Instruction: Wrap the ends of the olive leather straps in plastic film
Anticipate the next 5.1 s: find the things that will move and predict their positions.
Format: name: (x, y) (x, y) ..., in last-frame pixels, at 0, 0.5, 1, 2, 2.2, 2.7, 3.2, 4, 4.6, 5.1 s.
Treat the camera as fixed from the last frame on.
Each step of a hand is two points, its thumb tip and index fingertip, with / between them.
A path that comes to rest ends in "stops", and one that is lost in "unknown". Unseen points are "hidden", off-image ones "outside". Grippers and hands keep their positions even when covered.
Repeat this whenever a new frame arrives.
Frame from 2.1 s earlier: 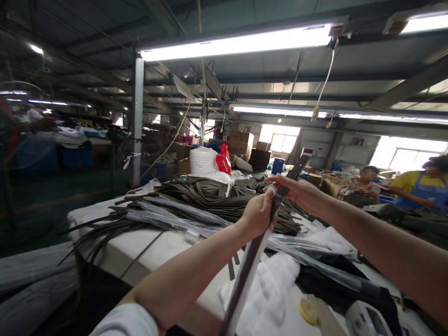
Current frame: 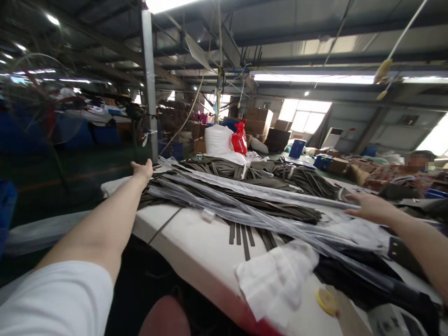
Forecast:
olive straps in plastic sleeve: (249, 189) (235, 199) stops
translucent plastic sleeve: hidden hidden hidden hidden (283, 291) (280, 310) (282, 287) (255, 281) (214, 276) (226, 283)
left hand: (150, 152)/(149, 159) (222, 249)/(217, 238) (222, 251)/(218, 240) (223, 251)/(218, 240) (223, 251)/(218, 240) (222, 251)/(218, 240) (260, 267)/(260, 248) (251, 242)/(249, 263) (174, 202)/(177, 214) (215, 227)/(214, 230)
right hand: (340, 201)/(348, 205) (317, 290)/(315, 287) (323, 306)/(323, 293) (290, 312)/(286, 296) (288, 319)/(285, 316) (291, 322)/(288, 322) (308, 306)/(307, 308) outside/(294, 329) outside unknown

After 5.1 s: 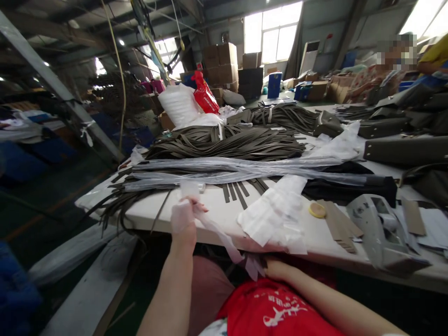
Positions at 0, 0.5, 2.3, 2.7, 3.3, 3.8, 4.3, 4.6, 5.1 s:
translucent plastic sleeve: (223, 238) (251, 238) (260, 255) (252, 248) (251, 249) (254, 242) (255, 238) (231, 224) (226, 213)
left hand: (193, 200)/(195, 202) (254, 233)/(255, 236) unknown

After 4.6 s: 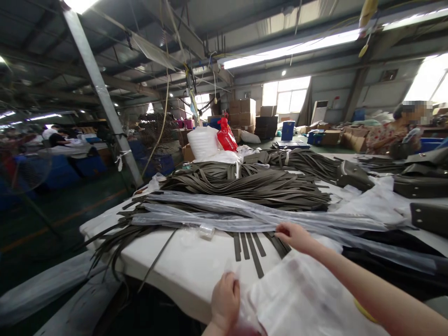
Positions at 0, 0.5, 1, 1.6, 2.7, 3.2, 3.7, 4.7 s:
translucent plastic sleeve: (242, 299) (236, 277) (237, 279) (243, 296) (240, 313) outside outside outside
pair of olive leather straps: hidden hidden (272, 199) (297, 192) (317, 237) (297, 257) (300, 275) (320, 277)
left hand: (235, 282)/(239, 282) (231, 285)/(234, 279) (232, 285)/(235, 278) (234, 282)/(236, 283) (242, 277)/(245, 288) outside outside outside
right hand: (277, 235)/(277, 235) (280, 204)/(275, 197) (280, 204)/(277, 204) (315, 198)/(315, 196) (359, 241)/(355, 240) (291, 258)/(285, 250) (295, 321)/(302, 335) (320, 300)/(308, 293)

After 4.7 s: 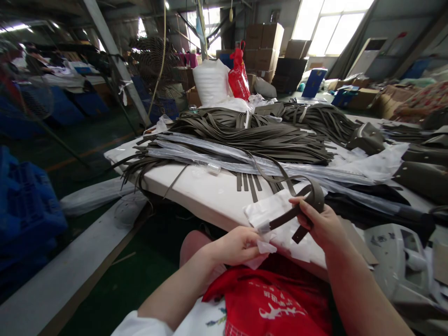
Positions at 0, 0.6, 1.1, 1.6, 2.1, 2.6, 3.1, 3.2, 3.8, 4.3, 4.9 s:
translucent plastic sleeve: (260, 249) (257, 248) (248, 247) (252, 248) (251, 250) (245, 236) (243, 252) (243, 252) (252, 233) (258, 227) (243, 244)
pair of olive leather straps: (305, 191) (293, 192) (302, 184) (290, 189) (271, 196) (267, 190) (274, 213) (275, 212) (291, 200) (288, 201) (268, 205)
left hand: (272, 252)/(264, 261) (272, 240)/(265, 253) (265, 231)/(258, 243) (271, 241)/(261, 248) (267, 225)/(270, 236) (257, 216)/(264, 218) (265, 230)/(264, 231) (264, 225)/(266, 240) (255, 218)/(254, 235) (259, 213)/(257, 230) (259, 204)/(262, 219)
right hand: (299, 203)/(291, 202) (277, 205)/(273, 204) (356, 185)/(315, 197) (317, 179)/(282, 192) (266, 205)/(254, 204) (265, 207)/(266, 208) (288, 186)/(288, 197) (289, 179)/(289, 196) (319, 162)/(319, 180) (311, 163)/(313, 181) (284, 170)/(286, 189)

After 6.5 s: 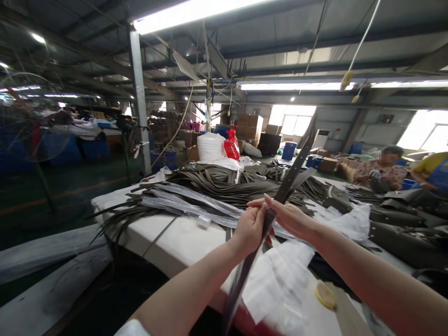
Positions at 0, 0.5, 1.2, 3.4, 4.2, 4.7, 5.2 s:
translucent plastic sleeve: (242, 275) (254, 261) (263, 250) (240, 201) (234, 202) stops
pair of olive leather straps: (268, 219) (269, 226) (271, 233) (240, 201) (234, 202) stops
translucent plastic sleeve: hidden hidden hidden hidden (290, 314) (290, 314) (292, 333)
left hand: (267, 207)/(270, 225) (287, 181)/(287, 198) (301, 157)/(299, 174) (161, 171)/(157, 175) (219, 253)/(213, 244) (228, 263)/(224, 252) (258, 310)/(255, 320)
right hand: (269, 190)/(258, 204) (291, 161)/(278, 170) (307, 124)/(304, 122) (314, 200)/(316, 197) (319, 302)/(319, 289) outside/(302, 334) (300, 326)/(295, 323)

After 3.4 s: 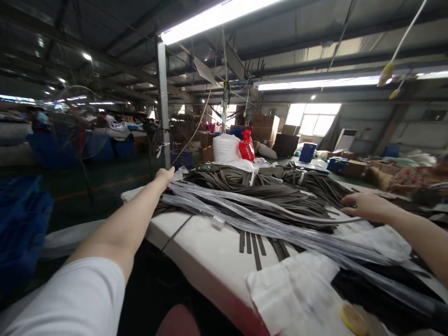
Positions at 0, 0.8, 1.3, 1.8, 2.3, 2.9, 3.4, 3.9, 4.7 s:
translucent plastic sleeve: hidden (310, 334) (310, 334) outside outside outside outside outside outside
left hand: (181, 171)/(177, 175) (232, 255)/(226, 246) (242, 268)/(238, 255) (275, 323)/(271, 332) outside (284, 302)/(281, 318) (271, 310)/(269, 318) (257, 308)/(257, 318) (273, 306)/(275, 317)
right hand: (341, 209)/(343, 206) (345, 326)/(345, 311) outside outside outside outside outside (312, 281)/(305, 283) (281, 304)/(266, 309)

